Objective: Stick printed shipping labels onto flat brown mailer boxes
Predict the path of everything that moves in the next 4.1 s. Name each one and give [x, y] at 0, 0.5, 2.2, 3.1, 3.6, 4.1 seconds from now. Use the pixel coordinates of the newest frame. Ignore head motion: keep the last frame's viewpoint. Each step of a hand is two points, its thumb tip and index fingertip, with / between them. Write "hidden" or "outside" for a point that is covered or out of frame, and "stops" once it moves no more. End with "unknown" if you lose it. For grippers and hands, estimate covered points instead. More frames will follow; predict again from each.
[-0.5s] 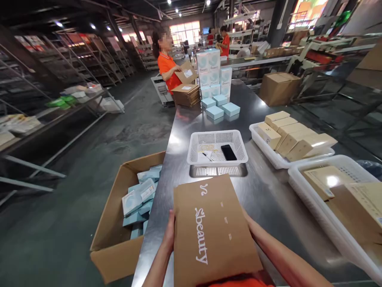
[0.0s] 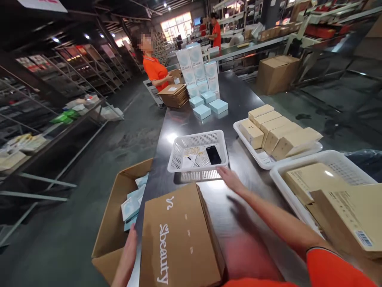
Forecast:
stack of flat brown mailer boxes: [180, 241] [178, 232] stops
flat brown mailer box: [178, 239] [176, 230] stops
strip of white shipping labels: hidden hidden [165, 211] [158, 222] [147, 232] [150, 219]
black and white pen: [193, 161] [193, 161] [188, 153] hidden hidden hidden
left hand: [134, 227]/[136, 220] [177, 229]/[176, 216] [156, 206]/[156, 197] [151, 212]/[154, 218] [154, 220]/[165, 208] [162, 248]/[168, 226]
right hand: [215, 166]/[211, 167] [249, 144]/[255, 146] [189, 157]/[189, 157] unknown

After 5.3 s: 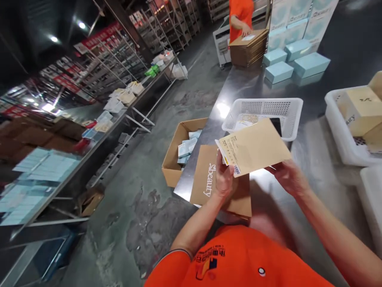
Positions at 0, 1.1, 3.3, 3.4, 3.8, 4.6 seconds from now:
strip of white shipping labels: [223, 151] [232, 160] [230, 178] [229, 179] [228, 172] [220, 168]
black and white pen: hidden hidden hidden [305, 141] [269, 156] [241, 179]
cream Sbeauty product box: [254, 147] [259, 154] hidden hidden hidden hidden
left hand: [234, 164]/[224, 148] [243, 170]/[227, 154] [218, 179]/[226, 175] [214, 181]/[222, 173] [228, 180]/[230, 175] [227, 183]/[226, 173]

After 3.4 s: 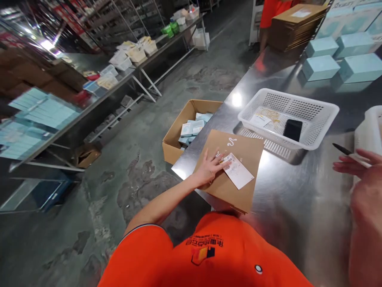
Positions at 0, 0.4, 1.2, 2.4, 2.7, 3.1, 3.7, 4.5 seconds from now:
strip of white shipping labels: [238, 171] [237, 164] [230, 158] [232, 159] [233, 159] [232, 159] [234, 161] [237, 163]
black and white pen: [350, 155] [299, 160] [253, 175] [255, 175] [256, 174] [256, 174] [263, 165] [266, 170]
left hand: [221, 169]/[232, 164] [235, 171]/[238, 168] [234, 174]/[235, 164] [234, 174]/[236, 163] [234, 174]/[236, 163] [234, 174]/[236, 163] [233, 175]/[236, 163] [238, 156]/[233, 153]
right hand: outside/[358, 150] [277, 151]/[279, 147] [233, 172]/[237, 174] [236, 169]/[238, 172] [239, 168]/[240, 171] [238, 169]/[239, 172] [244, 158]/[245, 158] [246, 155]/[248, 157]

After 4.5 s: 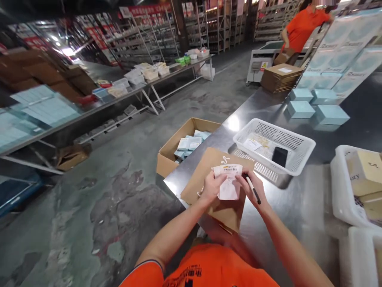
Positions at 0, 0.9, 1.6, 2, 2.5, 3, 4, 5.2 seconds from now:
flat brown mailer box: [216, 188] [216, 188] [216, 188] [216, 188] [216, 188] [216, 188] [216, 188] outside
strip of white shipping labels: [228, 181] [275, 209] [213, 212] [141, 256] [152, 256] [176, 240] [185, 207] [233, 228]
black and white pen: [253, 190] [284, 211] [262, 211] [252, 211] stops
white printed shipping label: hidden hidden hidden hidden hidden [138, 284] [185, 189] outside
left hand: [229, 174]/[225, 171] [277, 197]/[262, 192] [210, 214]/[213, 209] [142, 226]/[157, 217] [155, 238]/[161, 238] [174, 220]/[182, 216] [188, 203]/[188, 205] [237, 221]/[231, 220]
right hand: [236, 174]/[238, 176] [280, 206]/[279, 199] [220, 176]/[222, 170] [139, 227]/[149, 220] [237, 191]/[235, 199] [203, 225]/[207, 214] [200, 203]/[203, 188] outside

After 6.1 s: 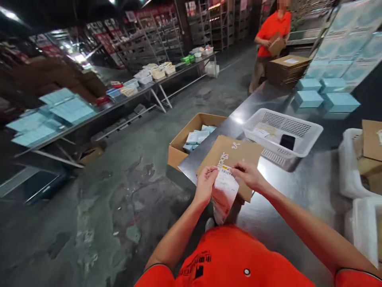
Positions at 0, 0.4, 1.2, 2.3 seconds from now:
flat brown mailer box: [230, 164] [230, 164] [230, 164] [294, 160]
strip of white shipping labels: [224, 194] [206, 192] [212, 206] hidden
white printed shipping label: hidden hidden [232, 163] [289, 160]
left hand: [221, 170]/[217, 171] [207, 183]/[201, 189] [206, 206]/[205, 207] unknown
right hand: [229, 169]/[230, 172] [215, 171]/[216, 169] [235, 152]/[238, 152] [333, 181]/[321, 182]

